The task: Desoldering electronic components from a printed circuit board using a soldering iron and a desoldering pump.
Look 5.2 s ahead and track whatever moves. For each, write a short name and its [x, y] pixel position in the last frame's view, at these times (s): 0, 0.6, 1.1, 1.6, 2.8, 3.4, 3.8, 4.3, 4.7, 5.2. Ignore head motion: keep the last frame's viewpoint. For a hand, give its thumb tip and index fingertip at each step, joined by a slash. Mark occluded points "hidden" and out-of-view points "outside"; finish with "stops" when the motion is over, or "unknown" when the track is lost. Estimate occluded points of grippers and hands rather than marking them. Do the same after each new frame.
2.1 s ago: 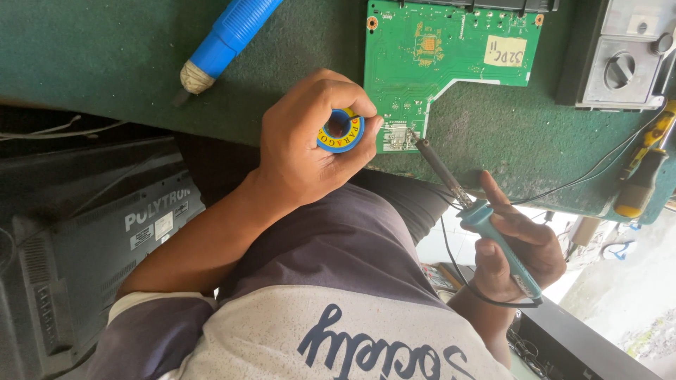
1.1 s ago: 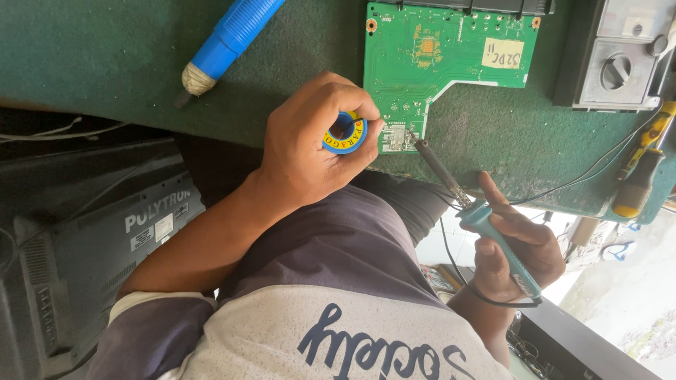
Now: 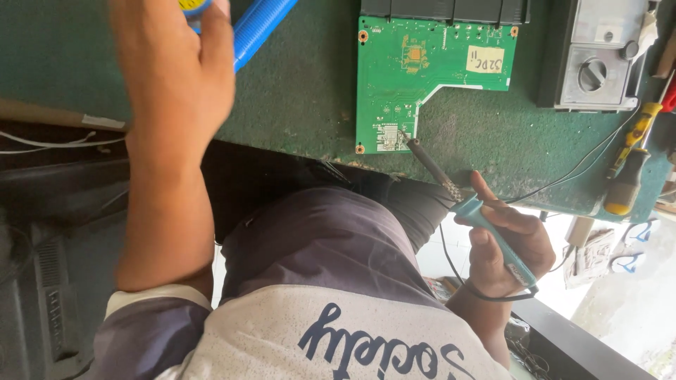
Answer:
blue and yellow solder wire spool: [194, 11] [169, 3] stops
blue desoldering pump with yellow plunger: [264, 21] [285, 4] [285, 9] [327, 42] [380, 45] [331, 48] [382, 70] [407, 68] [418, 74] [510, 108]
soldering iron with teal handle: [469, 210] [472, 210] [475, 207] [474, 207] [474, 207] [475, 207] [476, 208] [477, 208] [477, 209] [520, 222]
left hand: [219, 3]/outside [289, 43]/outside [305, 19]/outside [331, 47]/outside [350, 40]/[413, 30] [303, 104]/outside [374, 142]/[419, 21] [408, 141]/[444, 22] [423, 142]/[452, 31] [526, 173]/[541, 77]
right hand: [483, 232]/[487, 220] [485, 230]/[488, 222] [487, 228]/[490, 218] [484, 229]/[489, 216] [484, 231]/[489, 217] [489, 231]/[491, 216] [491, 231]/[491, 217] [490, 231]/[491, 217] [490, 231]/[490, 217] [536, 251]/[529, 234]

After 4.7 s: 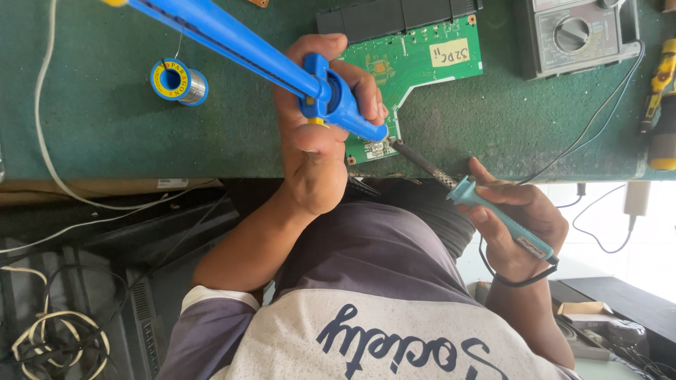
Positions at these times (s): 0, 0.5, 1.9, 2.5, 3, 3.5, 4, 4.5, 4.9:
blue desoldering pump with yellow plunger: [319, 92] [388, 100] [333, 132] [318, 120] [321, 121] [229, 104] [251, 85] [297, 79] [308, 80]
soldering iron with teal handle: [465, 192] [510, 196] [468, 194] [455, 186] [444, 177] [441, 172] [448, 168] stops
left hand: [304, 142]/[342, 52] [386, 146]/[411, 66] [347, 152]/[314, 120] [331, 152]/[308, 107] [331, 149]/[310, 111] [258, 117]/[260, 76] [239, 144]/[262, 43] [312, 134]/[311, 40] [324, 134]/[326, 42]
right hand: [479, 210]/[482, 198] [529, 221]/[527, 206] [486, 206]/[489, 199] [469, 199]/[474, 192] [458, 189]/[463, 185] [459, 188]/[463, 178] [461, 180]/[467, 173] stops

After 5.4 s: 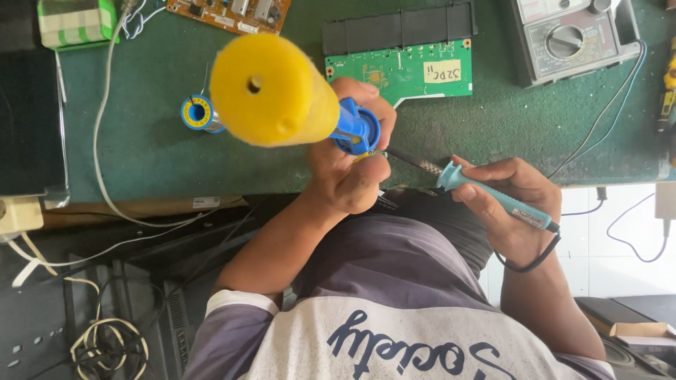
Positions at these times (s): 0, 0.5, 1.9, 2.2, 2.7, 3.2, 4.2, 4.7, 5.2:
blue and yellow solder wire spool: [201, 114] [201, 114] [297, 165] [317, 174] [306, 179] stops
blue desoldering pump with yellow plunger: [346, 122] [382, 225] [263, 146] [291, 157] [281, 162] stops
soldering iron with teal handle: [451, 176] [590, 183] [462, 185] [456, 186] [447, 187] stops
left hand: [379, 157]/[369, 102] [400, 272]/[389, 205] [297, 169]/[278, 139] [326, 184]/[315, 158] [317, 189]/[306, 163] [317, 188]/[306, 165] [319, 185]/[310, 164] stops
right hand: [463, 188]/[471, 180] [597, 193]/[610, 194] [480, 204]/[484, 194] [473, 201]/[477, 193] [461, 201]/[468, 194] stops

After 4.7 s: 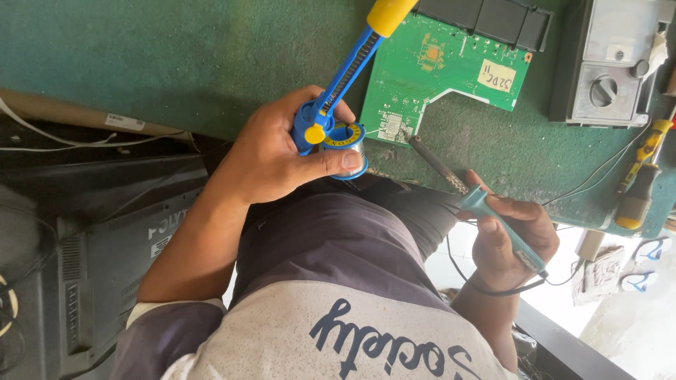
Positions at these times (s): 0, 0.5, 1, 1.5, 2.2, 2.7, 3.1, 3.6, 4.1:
blue and yellow solder wire spool: [344, 150] [344, 150] [345, 153] [289, 85] [249, 64] stops
blue desoldering pump with yellow plunger: [315, 118] [316, 120] [318, 120] [261, 74] [205, 69] [338, 75] [418, 77] [426, 79] [451, 114]
left hand: [357, 161]/[346, 129] [358, 162]/[347, 129] [358, 165]/[348, 131] [309, 104]/[272, 62] [167, 94]/[255, 45] [343, 137]/[360, 23] [422, 145]/[437, 28] [429, 148]/[446, 30] [467, 180]/[477, 91]

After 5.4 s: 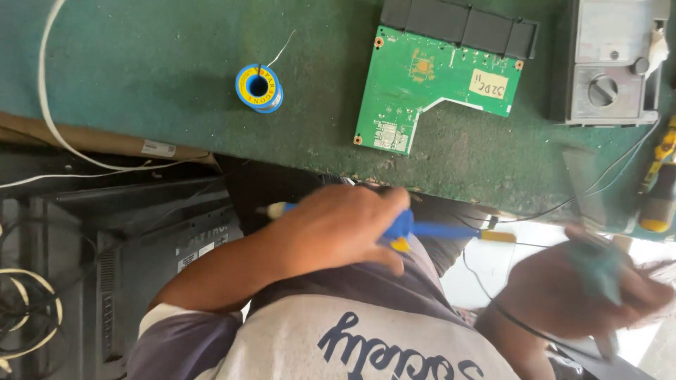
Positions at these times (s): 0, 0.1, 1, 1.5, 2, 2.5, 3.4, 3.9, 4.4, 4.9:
blue desoldering pump with yellow plunger: [397, 226] [374, 183] [360, 104] [358, 106] [354, 102] [335, 54] [433, 88] [461, 126] [416, 241] [420, 236]
soldering iron with teal handle: [594, 259] [577, 248] [480, 196] [477, 196] [480, 194] [484, 189] [481, 192] [482, 194] [583, 240] [558, 210]
left hand: [401, 269]/[388, 211] [390, 217]/[373, 176] [370, 126]/[359, 98] [368, 126]/[359, 98] [371, 125]/[356, 95] [310, 133]/[348, 15] [434, 161]/[445, 43] [482, 177]/[482, 83] [428, 292]/[418, 221] [421, 278]/[409, 220]
right hand: [597, 252]/[618, 271] [623, 255]/[624, 266] [496, 208]/[505, 206] [494, 207]/[503, 204] [498, 203]/[504, 204] [495, 201]/[500, 196] [487, 204]/[496, 200] [491, 208]/[501, 203] [621, 299]/[612, 255] [587, 251]/[577, 225]

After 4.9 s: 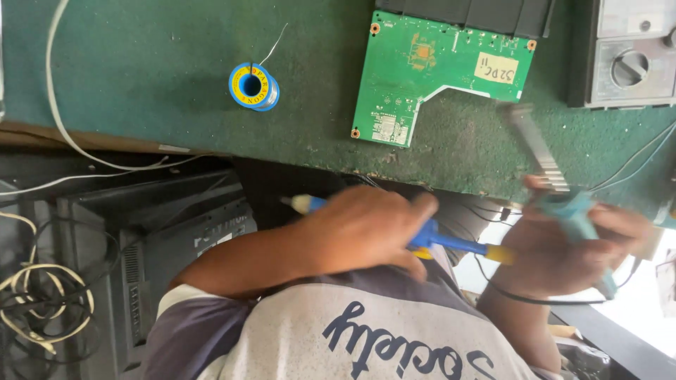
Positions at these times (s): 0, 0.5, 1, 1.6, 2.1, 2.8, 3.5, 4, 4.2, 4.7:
blue desoldering pump with yellow plunger: [423, 234] [355, 119] [358, 120] [358, 120] [277, 36] [364, 45] [422, 75] [409, 222] [436, 238] [375, 178]
soldering iron with teal handle: [567, 207] [489, 193] [481, 184] [482, 180] [483, 172] [486, 174] [484, 178] [618, 216] [535, 226] [596, 194]
left hand: [424, 277]/[411, 219] [359, 144]/[351, 104] [364, 144]/[350, 107] [362, 147]/[350, 106] [269, 69]/[308, 31] [355, 113]/[386, 6] [440, 134]/[449, 51] [421, 273]/[410, 201] [433, 295]/[431, 221] [386, 210]/[367, 173]
right hand: [596, 251]/[589, 222] [506, 210]/[511, 203] [499, 196]/[506, 192] [499, 190]/[505, 187] [503, 184]/[507, 178] [501, 185]/[506, 180] [497, 189]/[506, 184] [625, 219]/[633, 233] [590, 275]/[568, 238] [612, 229]/[619, 215]

